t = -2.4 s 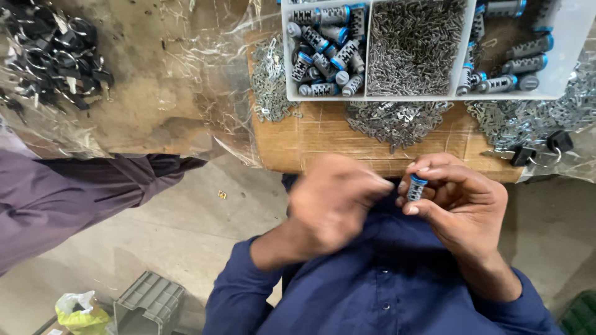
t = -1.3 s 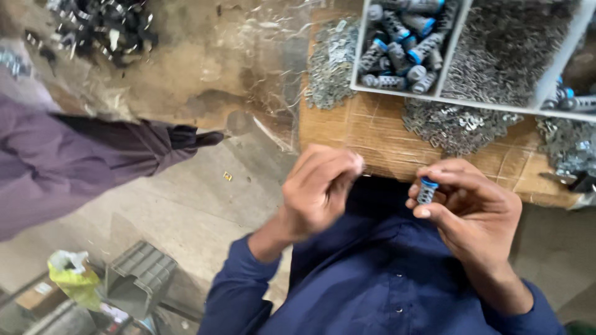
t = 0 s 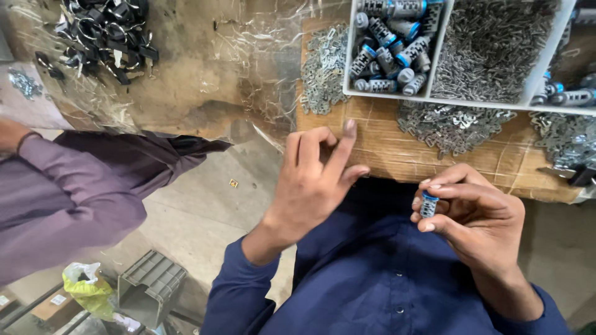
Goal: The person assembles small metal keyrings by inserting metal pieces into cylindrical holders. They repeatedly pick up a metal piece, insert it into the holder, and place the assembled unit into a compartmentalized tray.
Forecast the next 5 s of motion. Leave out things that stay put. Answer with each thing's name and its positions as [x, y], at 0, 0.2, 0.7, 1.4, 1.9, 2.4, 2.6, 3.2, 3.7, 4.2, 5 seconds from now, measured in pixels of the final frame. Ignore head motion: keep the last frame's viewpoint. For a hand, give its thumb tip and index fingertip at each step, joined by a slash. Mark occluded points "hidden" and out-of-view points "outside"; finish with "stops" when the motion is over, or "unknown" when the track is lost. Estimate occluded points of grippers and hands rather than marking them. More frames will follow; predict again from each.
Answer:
grey lock cylinder with blue cap: [428, 205] [430, 201] [471, 192] [518, 213] [507, 207] [477, 196] [474, 193] [462, 207] [420, 194] [407, 202] [413, 191]
left hand: [358, 170]/[351, 130] [346, 175]/[356, 166] [446, 193]/[473, 184] [504, 178]/[523, 138] [472, 184]/[492, 160] [460, 190]/[474, 181] [461, 192]/[475, 182] [418, 187]/[433, 166] [399, 208]/[412, 199] [364, 160]/[342, 121] [326, 164]/[328, 157]
right hand: [421, 220]/[431, 192] [425, 217]/[434, 187] [465, 210]/[481, 180] [504, 228]/[523, 203] [498, 221]/[517, 198] [470, 212]/[487, 184] [466, 211]/[484, 178] [453, 221]/[464, 194] [417, 212]/[424, 184] [403, 218]/[408, 187] [410, 208]/[419, 180]

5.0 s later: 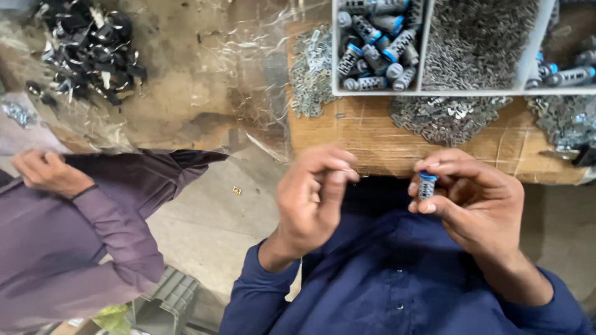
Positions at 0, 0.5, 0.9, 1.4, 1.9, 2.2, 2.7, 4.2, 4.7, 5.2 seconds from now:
grey lock cylinder with blue cap: [426, 185] [447, 182] [485, 218] [566, 186] [422, 212] [445, 211] hidden hidden hidden hidden
black-headed keys on a ring: [579, 156] [579, 156] [579, 156] [421, 175] [372, 206] [390, 220] hidden hidden hidden hidden
left hand: [338, 163]/[340, 156] [427, 184]/[431, 175] [489, 224]/[519, 193] [515, 171]/[535, 165] [415, 208]/[423, 194] [422, 225]/[439, 210] [450, 64]/[464, 37] outside outside outside
right hand: [424, 203]/[432, 174] [445, 200]/[455, 169] [487, 232]/[491, 197] [566, 195]/[563, 185] [433, 211]/[428, 195] [455, 215]/[451, 203] [568, 39]/[573, 21] [525, 21]/outside [526, 25]/outside [524, 18]/outside

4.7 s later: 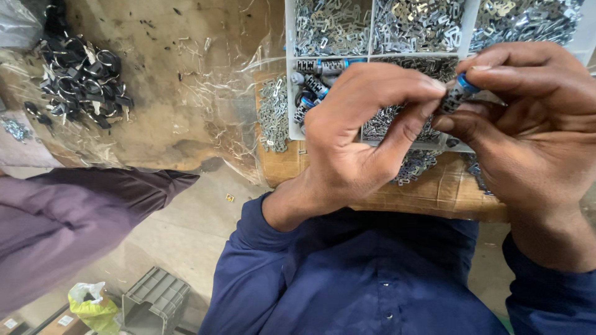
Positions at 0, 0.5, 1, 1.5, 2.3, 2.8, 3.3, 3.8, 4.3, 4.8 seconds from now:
grey lock cylinder with blue cap: [456, 94] [452, 98] [450, 98] [450, 105] [434, 118] [457, 91] [453, 101] [466, 87] [460, 98] [455, 96]
left hand: [427, 103]/[426, 92] [426, 110]/[421, 100] [424, 113]/[412, 106] [423, 118]/[408, 120] [419, 128]/[420, 108] [424, 100]/[428, 85] [431, 112]/[427, 104] [424, 97]/[416, 87] [438, 102]/[435, 96] [437, 101]/[434, 78]
right hand: [446, 115]/[480, 82] [443, 112]/[464, 92] [443, 111]/[468, 83] [444, 109]/[465, 97] [436, 124]/[454, 108] [446, 111]/[481, 78] [444, 113]/[474, 93] [453, 106]/[486, 64] [446, 112]/[489, 87] [452, 109]/[483, 81]

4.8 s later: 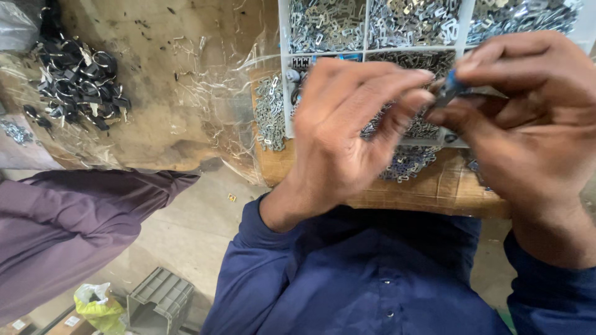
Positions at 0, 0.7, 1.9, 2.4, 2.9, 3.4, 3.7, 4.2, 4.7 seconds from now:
grey lock cylinder with blue cap: [448, 90] [451, 93] [451, 88] [450, 89] [444, 92] [454, 87] [452, 90] [449, 90] [460, 84]
left hand: [428, 96]/[424, 73] [434, 100]/[424, 94] [422, 98]/[421, 88] [421, 107]/[418, 97] [412, 108]/[407, 91] [432, 101]/[429, 85] [427, 95]/[421, 69] [428, 96]/[413, 87] [412, 104]/[417, 82]
right hand: [446, 104]/[475, 74] [442, 107]/[485, 77] [445, 105]/[484, 71] [436, 105]/[480, 78] [443, 106]/[462, 83] [442, 102]/[479, 79] [442, 100]/[485, 82] [437, 99]/[472, 90] [454, 92]/[482, 63]

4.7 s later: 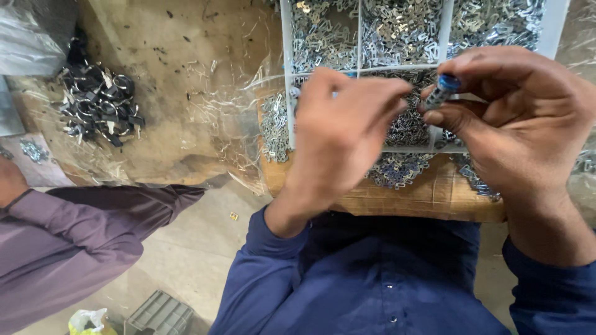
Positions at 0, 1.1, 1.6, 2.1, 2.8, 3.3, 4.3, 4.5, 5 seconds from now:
grey lock cylinder with blue cap: [440, 93] [506, 264] outside [540, 243] [419, 251] [409, 249] [440, 255] [423, 244] [379, 275]
black-headed keys on a ring: hidden hidden [548, 207] [509, 221] stops
left hand: [399, 112]/[401, 92] [592, 213]/outside [507, 237]/[529, 226] [386, 233]/[401, 221] [350, 246]/[359, 240] [390, 269]/[406, 262] [392, 246]/[403, 239] [388, 246]/[392, 245] [370, 282]/[373, 259]
right hand: [435, 100]/[457, 75] [501, 277]/[521, 262] [572, 246]/outside [520, 249]/[559, 238] [413, 265]/[426, 239] [408, 263]/[415, 238] [432, 268]/[447, 241] [417, 258]/[428, 233] [385, 284]/[386, 259]

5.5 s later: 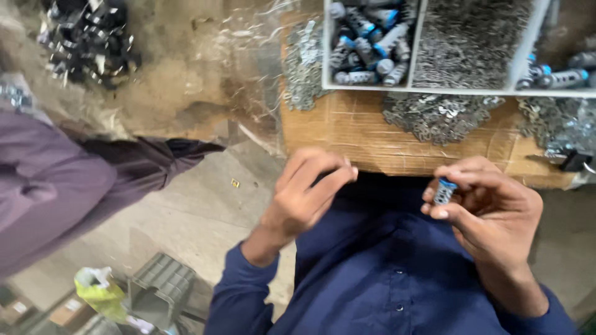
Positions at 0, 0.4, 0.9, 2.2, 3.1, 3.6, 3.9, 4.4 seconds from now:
grey lock cylinder with blue cap: [444, 192] [458, 184] [442, 214] [511, 203] [429, 205] [467, 204] [449, 196] outside
black-headed keys on a ring: [577, 162] [577, 162] [577, 162] [577, 162] [577, 162] [577, 162] [577, 162] [583, 143]
left hand: [353, 176]/[358, 162] [439, 187]/[463, 178] [456, 203]/[485, 190] [491, 178]/[507, 138] [404, 213]/[432, 204] [411, 184]/[422, 174] [419, 212]/[447, 206] [548, 174]/[565, 160]
right hand: [441, 206]/[454, 182] [451, 201]/[465, 172] [448, 224]/[458, 195] [496, 222]/[513, 194] [427, 228]/[434, 200] [456, 217]/[472, 191] [444, 211]/[457, 180] outside

